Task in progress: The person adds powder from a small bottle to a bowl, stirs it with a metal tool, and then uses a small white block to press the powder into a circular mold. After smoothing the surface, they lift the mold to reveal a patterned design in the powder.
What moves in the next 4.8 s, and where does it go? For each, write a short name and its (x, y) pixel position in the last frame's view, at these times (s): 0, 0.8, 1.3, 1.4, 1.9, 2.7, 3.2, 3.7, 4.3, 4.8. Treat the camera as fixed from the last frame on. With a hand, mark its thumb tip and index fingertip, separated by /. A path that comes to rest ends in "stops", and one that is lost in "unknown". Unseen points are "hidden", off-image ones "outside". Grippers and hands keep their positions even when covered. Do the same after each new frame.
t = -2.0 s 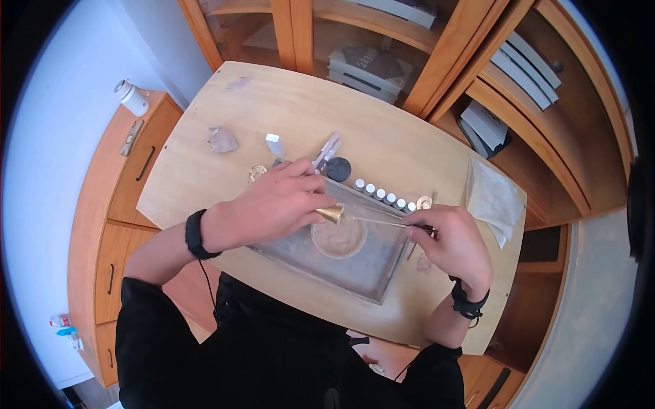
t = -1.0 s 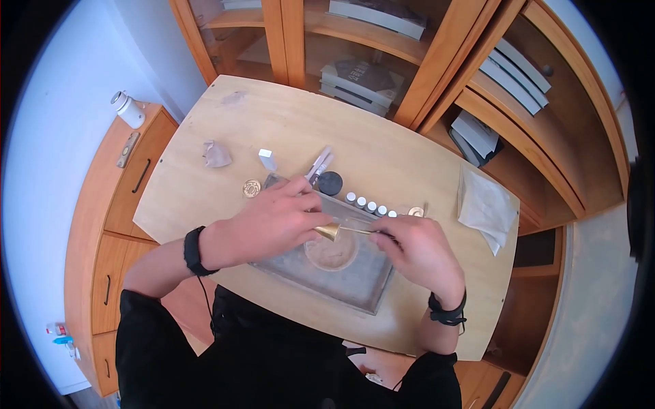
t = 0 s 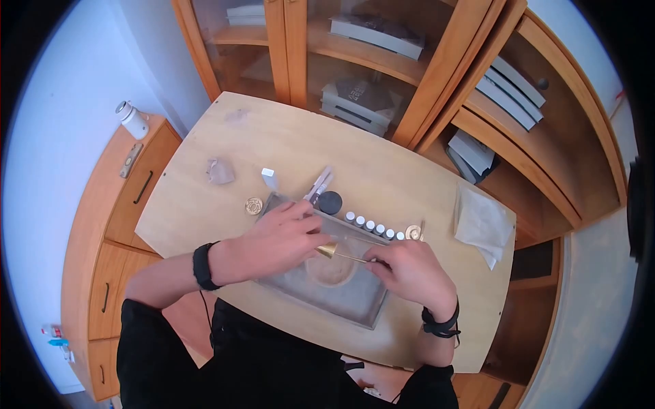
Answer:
long thin brass spoon: (362, 261) (367, 261) (352, 259) (358, 258) (355, 255) (353, 252) (367, 255) (351, 259) (363, 258) (338, 256)
left hand: (311, 258)/(325, 241) (307, 257)/(321, 239) (311, 257)/(328, 240) (307, 253)/(323, 237) (309, 255)/(323, 238) (312, 256)/(328, 239) (301, 250)/(318, 235) (307, 258)/(327, 243) stops
right hand: (373, 267)/(371, 260) (383, 266)/(381, 263) (363, 266)/(363, 260) (374, 265)/(373, 260) (366, 263)/(366, 257) (366, 260)/(365, 255) (387, 261)/(385, 259) (366, 265)/(363, 260) (386, 265)/(384, 260) (351, 262)/(349, 257)

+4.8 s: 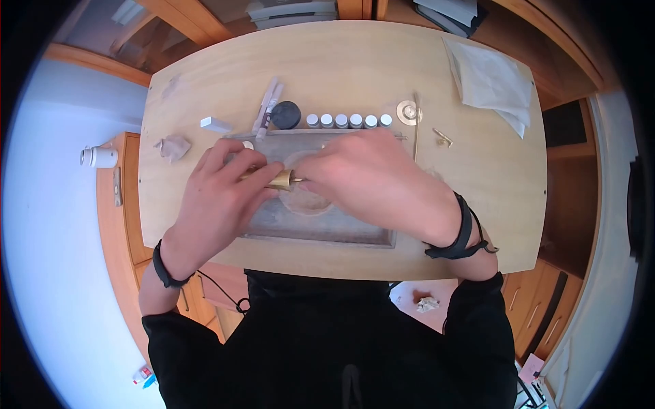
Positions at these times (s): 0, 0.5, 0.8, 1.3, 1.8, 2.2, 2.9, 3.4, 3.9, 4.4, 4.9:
long thin brass spoon: (300, 180) (332, 178) (334, 176) (314, 180) (319, 177) (330, 175) (349, 170) (342, 179) (296, 190) (338, 179) (297, 183)
right hand: (318, 182)/(316, 174) (355, 175)/(363, 171) (362, 172)/(365, 169) (345, 180)/(343, 177) (351, 178)/(345, 175) (319, 184)/(318, 176) (378, 163)/(375, 160) (370, 174)/(364, 172) (322, 188)/(322, 183) (365, 171)/(364, 170) (328, 186)/(322, 180)

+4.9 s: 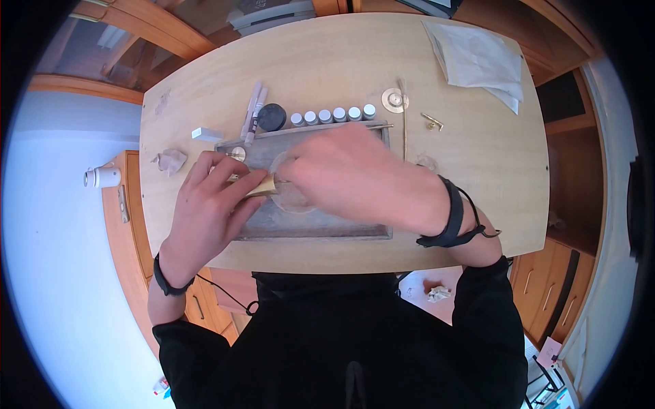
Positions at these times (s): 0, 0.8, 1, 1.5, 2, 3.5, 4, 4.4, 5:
long thin brass spoon: (283, 182) (281, 185) (313, 178) (282, 185) (325, 168) (294, 186) (299, 177) stops
right hand: (313, 182)/(307, 176) (307, 183)/(304, 176) (334, 172)/(333, 169) (307, 182)/(302, 179) (346, 160)/(346, 158) (316, 182)/(316, 177) (324, 175)/(320, 169) (321, 177)/(318, 172) (307, 181)/(301, 175)

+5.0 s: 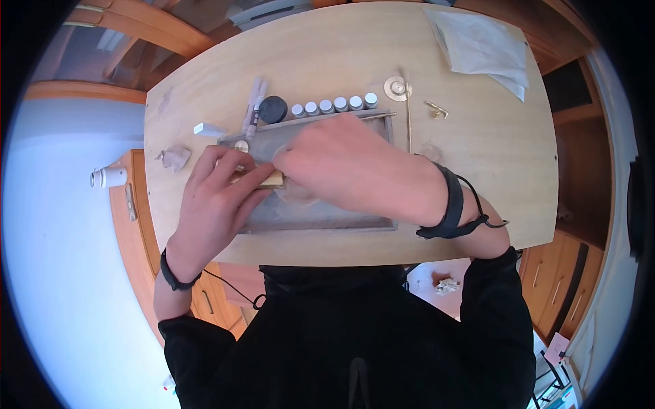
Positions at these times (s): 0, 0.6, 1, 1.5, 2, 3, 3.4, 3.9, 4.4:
long thin brass spoon: (296, 170) (292, 168) (320, 158) (306, 168) (311, 159) (289, 172) (285, 171) (297, 164) (314, 162)
right hand: (308, 172)/(302, 166) (314, 165)/(317, 161) (342, 154)/(345, 146) (322, 165)/(324, 159) (331, 157)/(330, 149) (307, 167)/(308, 163) (305, 169)/(306, 161) (314, 164)/(315, 155) (338, 156)/(338, 149)

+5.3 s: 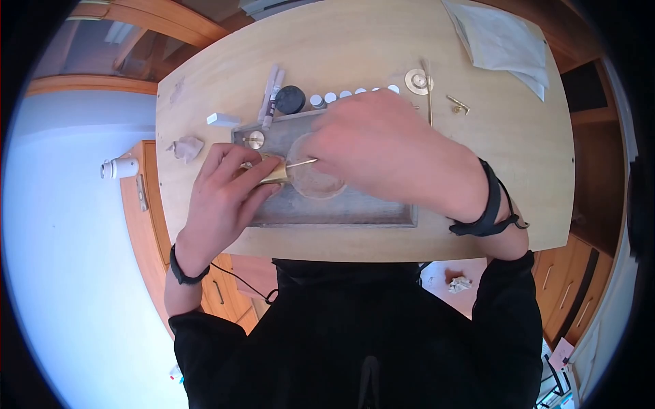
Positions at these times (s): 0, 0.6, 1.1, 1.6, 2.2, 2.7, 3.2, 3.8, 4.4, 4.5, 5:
small brass vase: (271, 174) (266, 174) (254, 166) (261, 166) (264, 169) (281, 169) (285, 165) (298, 174) (294, 166) (298, 170) (296, 160)
long thin brass spoon: (308, 162) (291, 164) (285, 155) (299, 145) (341, 132) (349, 123) (355, 122) (357, 123) (356, 119) (356, 120) (344, 128)
left hand: (270, 189)/(275, 160) (267, 187)/(274, 158) (259, 179)/(265, 149) (265, 179)/(269, 148) (265, 182)/(270, 155) (273, 183)/(297, 159) (270, 185)/(298, 157) (281, 188)/(314, 161) (279, 184)/(307, 160) (280, 184)/(309, 161) (268, 181)/(297, 160)
right hand: (333, 155)/(331, 150) (314, 163)/(323, 159) (307, 160)/(314, 149) (338, 139)/(332, 132) (379, 113)/(378, 107) (375, 107)/(377, 101) (384, 110)/(377, 100) (385, 112)/(377, 95) (381, 109)/(383, 99) (381, 107)/(384, 98) (380, 126)/(383, 116)

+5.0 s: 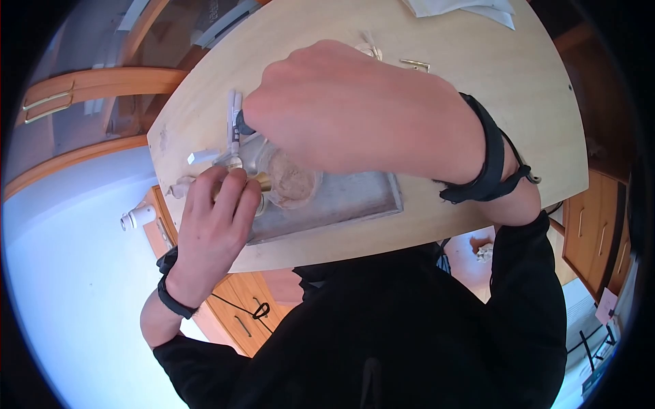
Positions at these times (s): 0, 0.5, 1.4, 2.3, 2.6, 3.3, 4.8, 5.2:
small brass vase: (252, 182) (258, 188) (247, 175) (239, 181) (217, 189) (181, 139) (205, 152) (205, 152)
long thin brass spoon: (265, 144) (272, 146) (270, 162) (265, 142) (249, 103) (252, 102) (323, 123) (351, 119)
left hand: (235, 207)/(249, 183) (247, 208)/(257, 191) (244, 177)/(235, 162) (239, 195)/(225, 173) (219, 198)/(211, 179) (185, 144)/(181, 135) (154, 165)/(140, 141) (123, 186)/(116, 156)
right hand: (302, 128)/(302, 116) (307, 127)/(307, 118) (300, 137)/(295, 125) (292, 124)/(302, 119) (277, 87)/(287, 83) (277, 91)/(281, 84) (343, 113)/(343, 107) (358, 124)/(354, 117)

